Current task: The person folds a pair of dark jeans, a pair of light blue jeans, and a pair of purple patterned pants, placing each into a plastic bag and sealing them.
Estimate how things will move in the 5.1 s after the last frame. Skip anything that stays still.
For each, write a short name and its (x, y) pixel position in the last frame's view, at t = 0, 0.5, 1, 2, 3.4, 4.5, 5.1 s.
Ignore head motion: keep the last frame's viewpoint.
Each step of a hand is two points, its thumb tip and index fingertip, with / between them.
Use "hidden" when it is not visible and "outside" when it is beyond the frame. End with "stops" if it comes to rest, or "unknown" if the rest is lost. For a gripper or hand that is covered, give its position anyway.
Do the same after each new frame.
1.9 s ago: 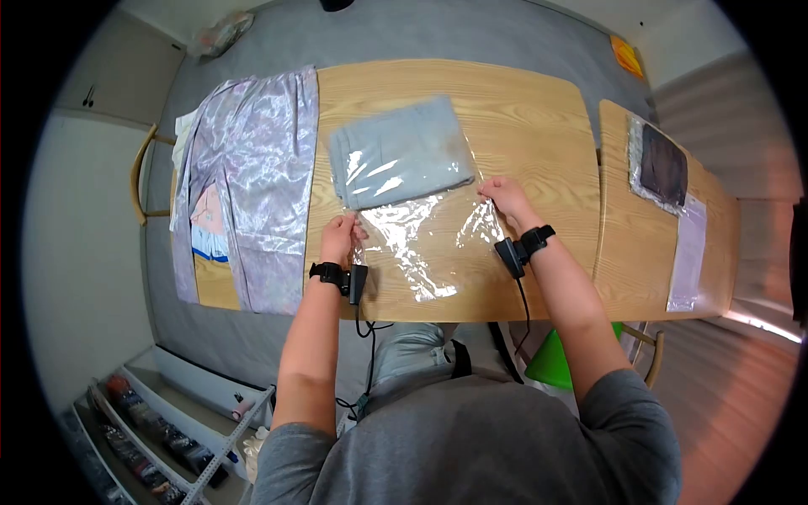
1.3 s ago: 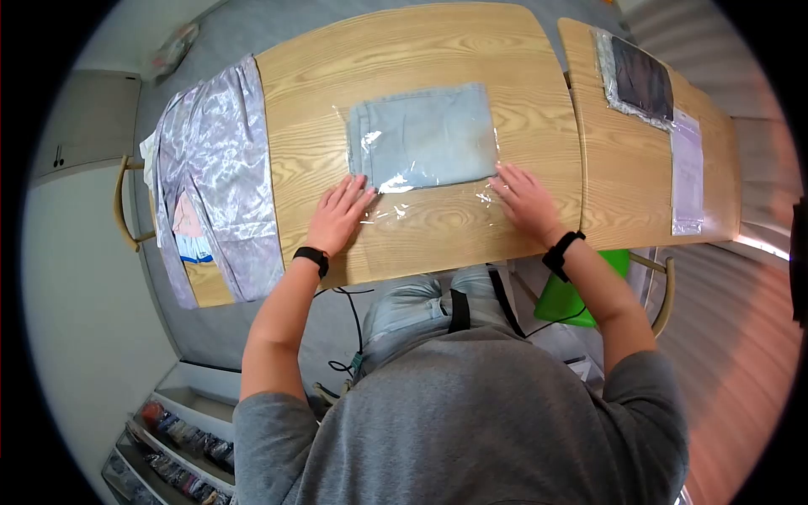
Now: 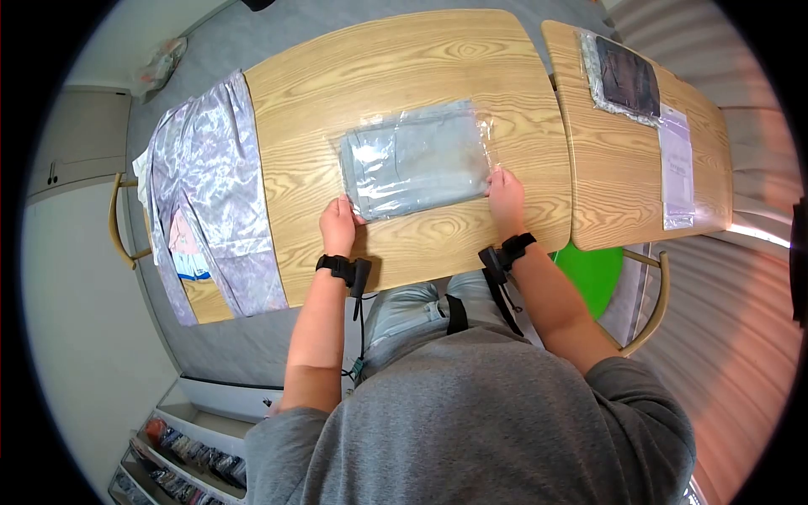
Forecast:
left hand: (343, 191)/(353, 208) (343, 194)/(350, 207) (404, 167)/(395, 136) (405, 168)/(396, 136) (403, 163)/(397, 131) (390, 173)/(393, 144) (371, 211)/(376, 182)
right hand: (494, 165)/(488, 177) (407, 177)/(406, 149) (416, 158)/(408, 133) unknown

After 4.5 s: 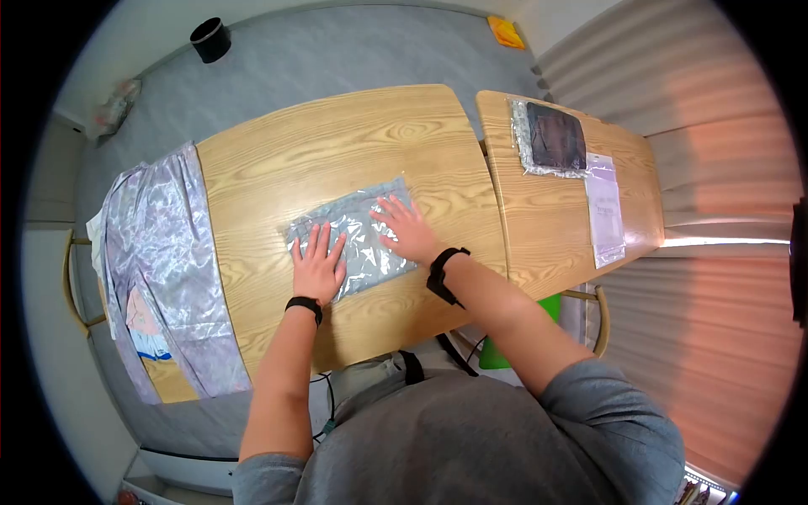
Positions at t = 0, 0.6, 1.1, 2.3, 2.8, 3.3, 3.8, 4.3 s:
light blue jeans in clear plastic bag: (357, 237) (355, 239) (364, 268) (391, 270) (528, 196) (551, 135) stops
left hand: (340, 260)/(342, 233) (327, 298)/(330, 271) (297, 298)/(301, 286) (350, 292)/(337, 300) (509, 210)/(495, 207) (531, 143)/(511, 133) (341, 232)/(326, 225) (221, 319)/(211, 319)
right hand: (383, 234)/(375, 209) (428, 268)/(412, 249) (431, 281)/(429, 244) (446, 263)/(452, 259) (574, 214)/(576, 198) (588, 160)/(595, 146) (554, 212)/(551, 203) (484, 268)/(480, 256)

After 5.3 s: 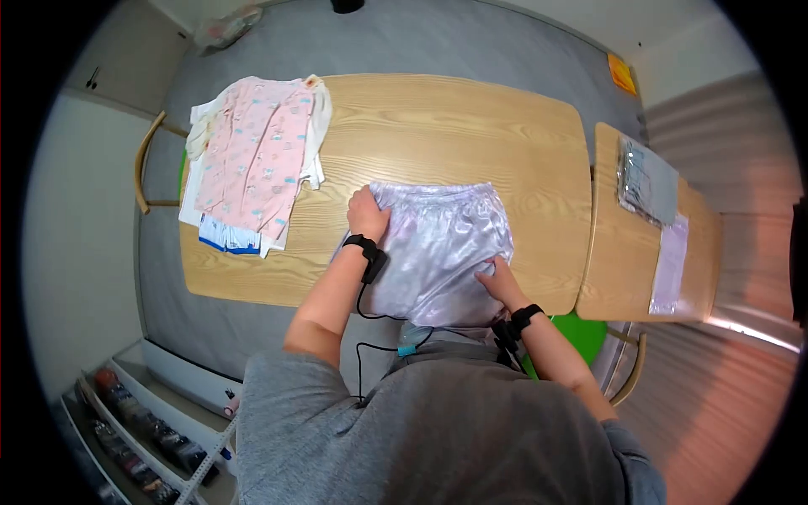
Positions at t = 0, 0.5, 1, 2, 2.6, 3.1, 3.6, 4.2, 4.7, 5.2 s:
shiny purple patterned pants: (432, 252) (490, 281) (588, 416) (587, 461) (618, 458) (634, 467) (626, 466) (595, 474) (592, 466) (632, 448)
left hand: (390, 206)/(369, 184) (497, 262)/(493, 256) (605, 444)/(606, 439) (627, 486)/(630, 476) (640, 473)/(634, 465) (628, 493)/(630, 480) (614, 504)/(629, 472) (607, 496)/(633, 486) (626, 483)/(636, 478) outside/(669, 504)
right hand: (476, 271)/(487, 257) (507, 302)/(514, 291) (575, 422)/(585, 413) (596, 483)/(598, 475) (633, 478)/(624, 468) (619, 480)/(618, 476) (606, 486)/(613, 483) (611, 484)/(611, 476) (613, 483)/(616, 480) (585, 453)/(592, 450)

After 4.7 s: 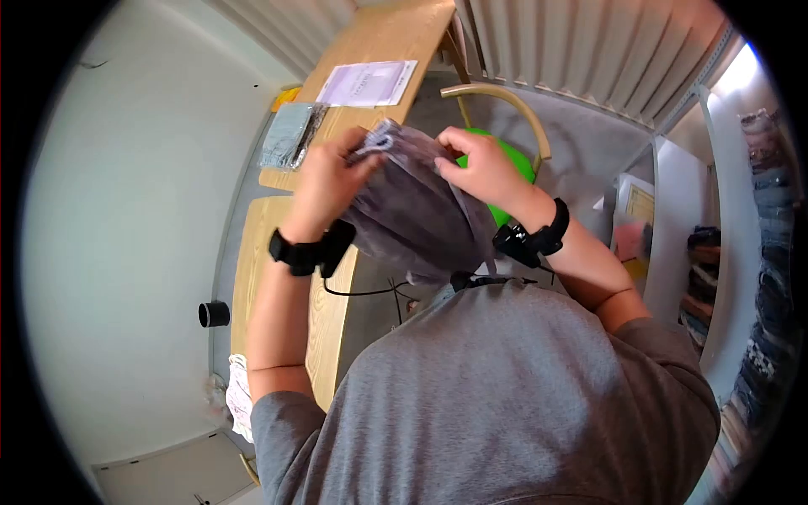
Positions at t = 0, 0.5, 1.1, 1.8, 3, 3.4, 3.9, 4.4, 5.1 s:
shiny purple patterned pants: (417, 208) (376, 152) (285, 148) (259, 240) (312, 282) (301, 274) (307, 246) (316, 250) (298, 273)
left hand: (381, 156)/(370, 142) (306, 83)/(303, 66) (131, 29)/(126, 28) unknown
right hand: (440, 158)/(444, 150) (462, 197)/(460, 185) (456, 210)/(456, 182) (465, 172)/(461, 167) (332, 130)/(336, 123) (307, 144)/(309, 136) (341, 137)/(355, 128) (365, 125)/(372, 120) (321, 296)/(309, 300)

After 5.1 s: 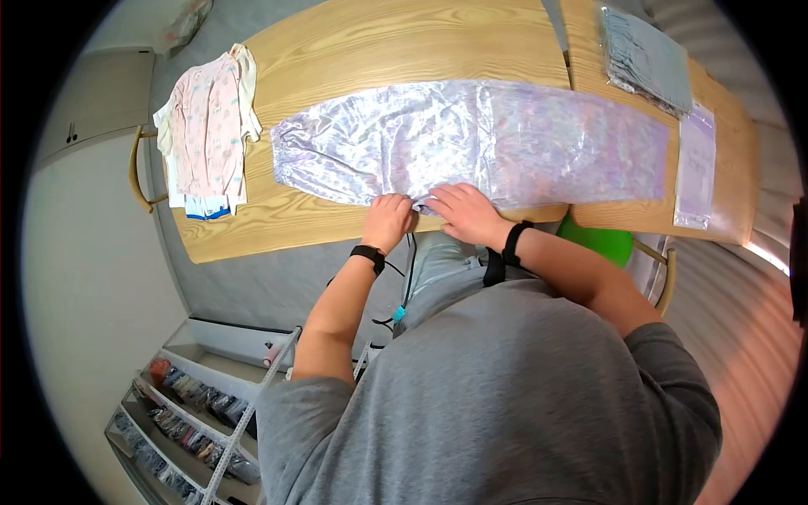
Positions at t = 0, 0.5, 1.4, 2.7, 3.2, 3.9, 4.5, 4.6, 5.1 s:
shiny purple patterned pants: (461, 143) (460, 145) (524, 137) (490, 134) (500, 134) (537, 137) (513, 138) (518, 133) (410, 136)
left hand: (408, 210)/(409, 200) (402, 208)/(409, 189) (390, 189)/(387, 184) (393, 145)/(386, 142) (403, 125)/(396, 128) (404, 124)/(396, 127) (416, 129)/(412, 119) (426, 137)/(425, 128) (359, 148)/(382, 151)
right hand: (449, 216)/(434, 198) (451, 203)/(446, 192) (658, 180)/(658, 177) (661, 162)/(663, 165) (662, 167)/(663, 172) (662, 177)/(668, 186) (674, 168)/(673, 172) (674, 160)/(671, 160) (369, 172)/(373, 141)

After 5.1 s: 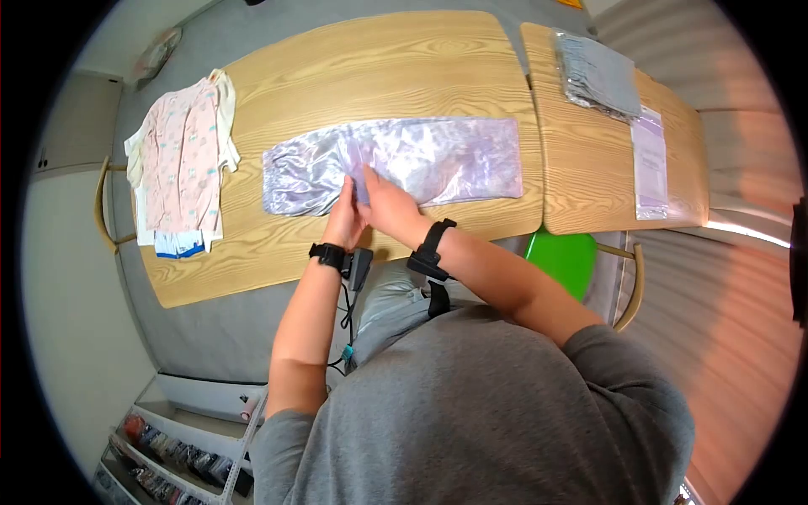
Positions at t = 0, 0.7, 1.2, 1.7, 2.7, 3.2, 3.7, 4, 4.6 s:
shiny purple patterned pants: (404, 162) (374, 164) (364, 167) (364, 168) (374, 168) (418, 154) stops
left hand: (352, 175)/(374, 179) (299, 176)/(301, 162) (278, 193)/(271, 173) (274, 189)/(266, 187) (284, 181)/(284, 174) (452, 179)/(432, 159) (444, 191)/(433, 160) (455, 181)/(442, 154) (460, 185)/(458, 159)
right hand: (367, 197)/(369, 167) (452, 205)/(445, 195) (451, 185)/(451, 165) (451, 186)/(453, 168) (387, 192)/(390, 164) (461, 146)/(443, 157) (448, 151)/(461, 158) (460, 152)/(465, 151) (466, 149)/(462, 155)

